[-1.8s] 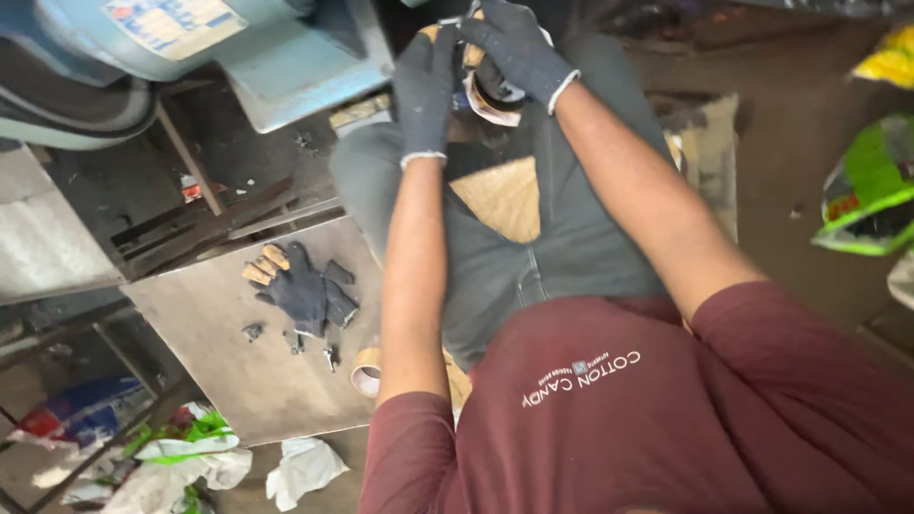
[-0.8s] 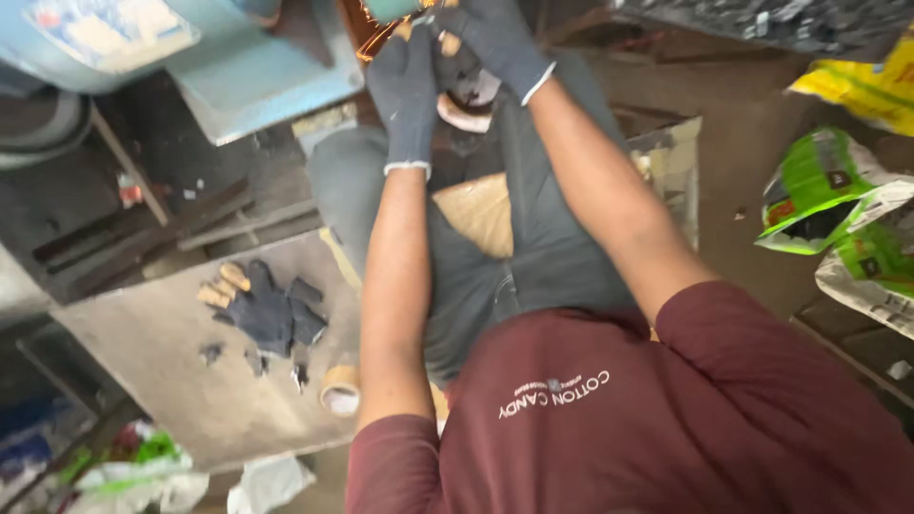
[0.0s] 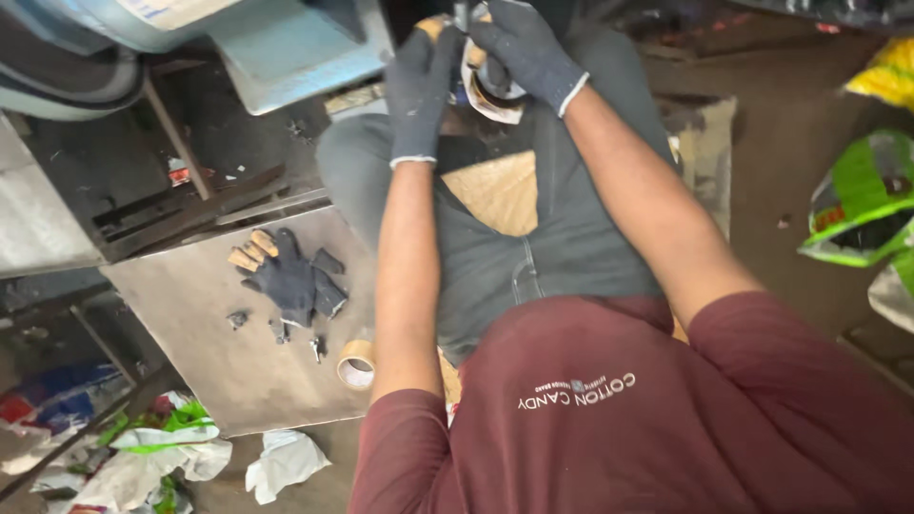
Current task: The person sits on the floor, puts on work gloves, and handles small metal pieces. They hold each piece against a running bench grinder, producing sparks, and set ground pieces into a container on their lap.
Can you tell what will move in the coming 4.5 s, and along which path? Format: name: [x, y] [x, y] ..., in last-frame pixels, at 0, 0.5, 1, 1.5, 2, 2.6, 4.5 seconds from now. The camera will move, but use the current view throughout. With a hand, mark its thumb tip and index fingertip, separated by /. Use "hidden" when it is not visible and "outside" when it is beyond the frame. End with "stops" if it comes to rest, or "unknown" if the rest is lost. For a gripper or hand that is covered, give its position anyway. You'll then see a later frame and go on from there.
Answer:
small metal piece: [460, 17] [452, 7] outside hidden hidden hidden hidden
left hand: [447, 32]/[437, 36] [449, 10]/[445, 21] outside/[467, 3] [491, 51]/[479, 45] [511, 79]/[507, 62] [494, 77]/[497, 68] outside/[458, 6]
right hand: [472, 29]/[476, 27] [477, 6]/[479, 6] outside unknown

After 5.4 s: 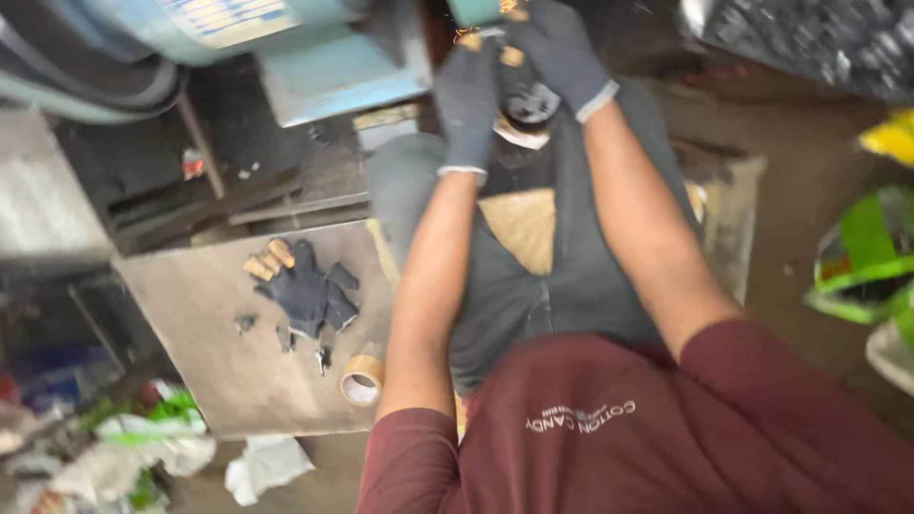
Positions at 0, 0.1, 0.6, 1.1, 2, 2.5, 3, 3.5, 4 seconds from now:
small metal piece: [493, 31] [509, 27] [511, 49] [492, 57] hidden hidden hidden hidden hidden
small metal piece: hidden hidden hidden hidden hidden hidden hidden [530, 88] [486, 42]
left hand: [496, 47]/[498, 27] [500, 32]/[499, 34] [490, 61]/[492, 50] [482, 72]/[470, 73] [508, 49]/[502, 41] [511, 79]/[499, 74] [548, 102]/[543, 91] [525, 110]/[532, 99] [488, 60]/[484, 60]
right hand: [505, 34]/[513, 27] [520, 22]/[524, 20] [516, 72]/[519, 51] [504, 66]/[500, 64] [538, 32]/[537, 38] unknown

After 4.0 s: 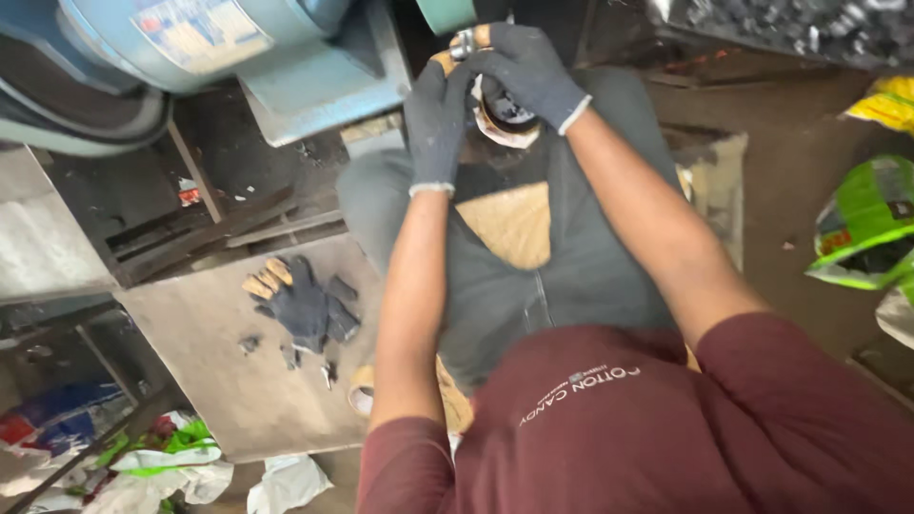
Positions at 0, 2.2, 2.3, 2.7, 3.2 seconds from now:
small metal piece: [461, 46] hidden [484, 54] [466, 66] [468, 36]
left hand: [465, 64]/[461, 64] [472, 54]/[474, 56] [467, 60]/[471, 52] [458, 78]/[451, 53] [464, 42]/[462, 56]

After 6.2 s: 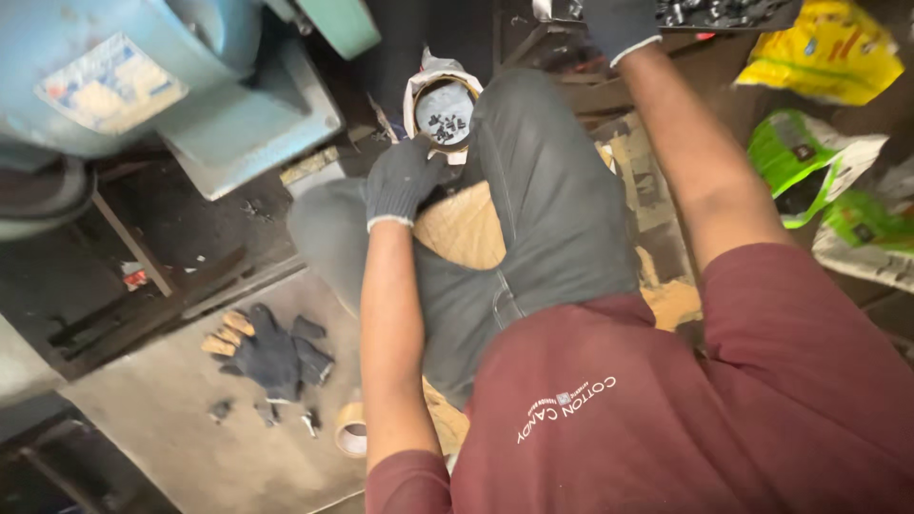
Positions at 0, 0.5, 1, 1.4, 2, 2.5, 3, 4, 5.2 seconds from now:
small metal piece: hidden hidden hidden [437, 112] [431, 108] [385, 76] [387, 73] [393, 57] hidden
left hand: [445, 153]/[430, 148] [455, 161]/[446, 157] [451, 138]/[430, 97] [452, 146]/[440, 131] [427, 125]/[420, 125] [386, 83]/[387, 94] [387, 89]/[378, 98] [394, 74]/[389, 66] [399, 83]/[397, 86]

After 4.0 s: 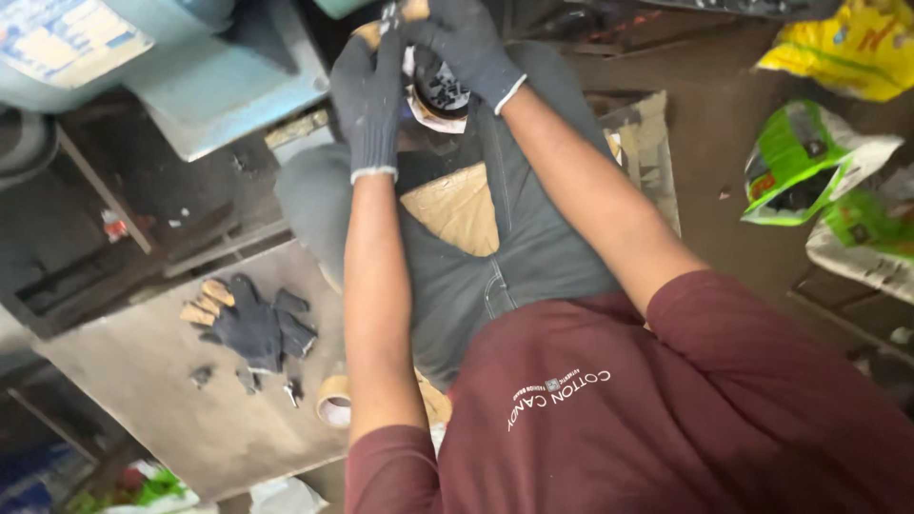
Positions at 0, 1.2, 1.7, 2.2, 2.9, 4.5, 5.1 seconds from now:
small metal piece: [390, 17] hidden [386, 36] [381, 50] hidden hidden hidden
left hand: [390, 38]/[385, 28] [395, 48]/[393, 51] [372, 38]/[381, 41] [374, 66]/[360, 36] [385, 41]/[383, 57] [452, 92]/[434, 64] [431, 91]/[434, 83]
right hand: [402, 25]/[410, 17] [418, 33]/[415, 29] [395, 44]/[411, 30] [405, 58]/[395, 48] [412, 36]/[415, 45] [491, 34]/[501, 14] [438, 93]/[437, 58]

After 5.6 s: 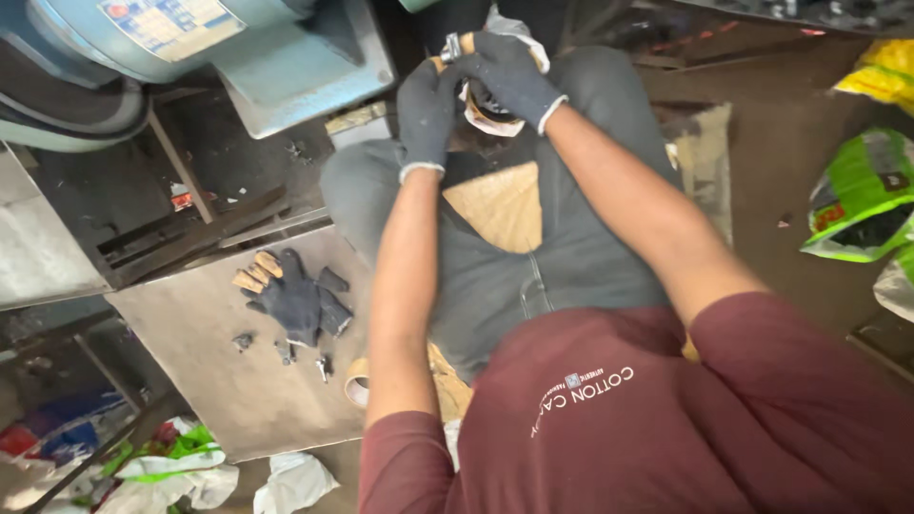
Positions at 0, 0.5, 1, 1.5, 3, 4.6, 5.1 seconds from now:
small metal piece: [453, 47] [439, 31] [441, 29] hidden hidden [463, 33] hidden
left hand: [452, 57]/[448, 59] [442, 49]/[440, 76] [441, 46]/[441, 53] [454, 21]/[452, 34] [448, 42]/[453, 46] [451, 54]/[444, 61] [522, 82]/[517, 74]
right hand: [459, 52]/[456, 46] [453, 46]/[442, 40] [452, 38]/[444, 32] unknown

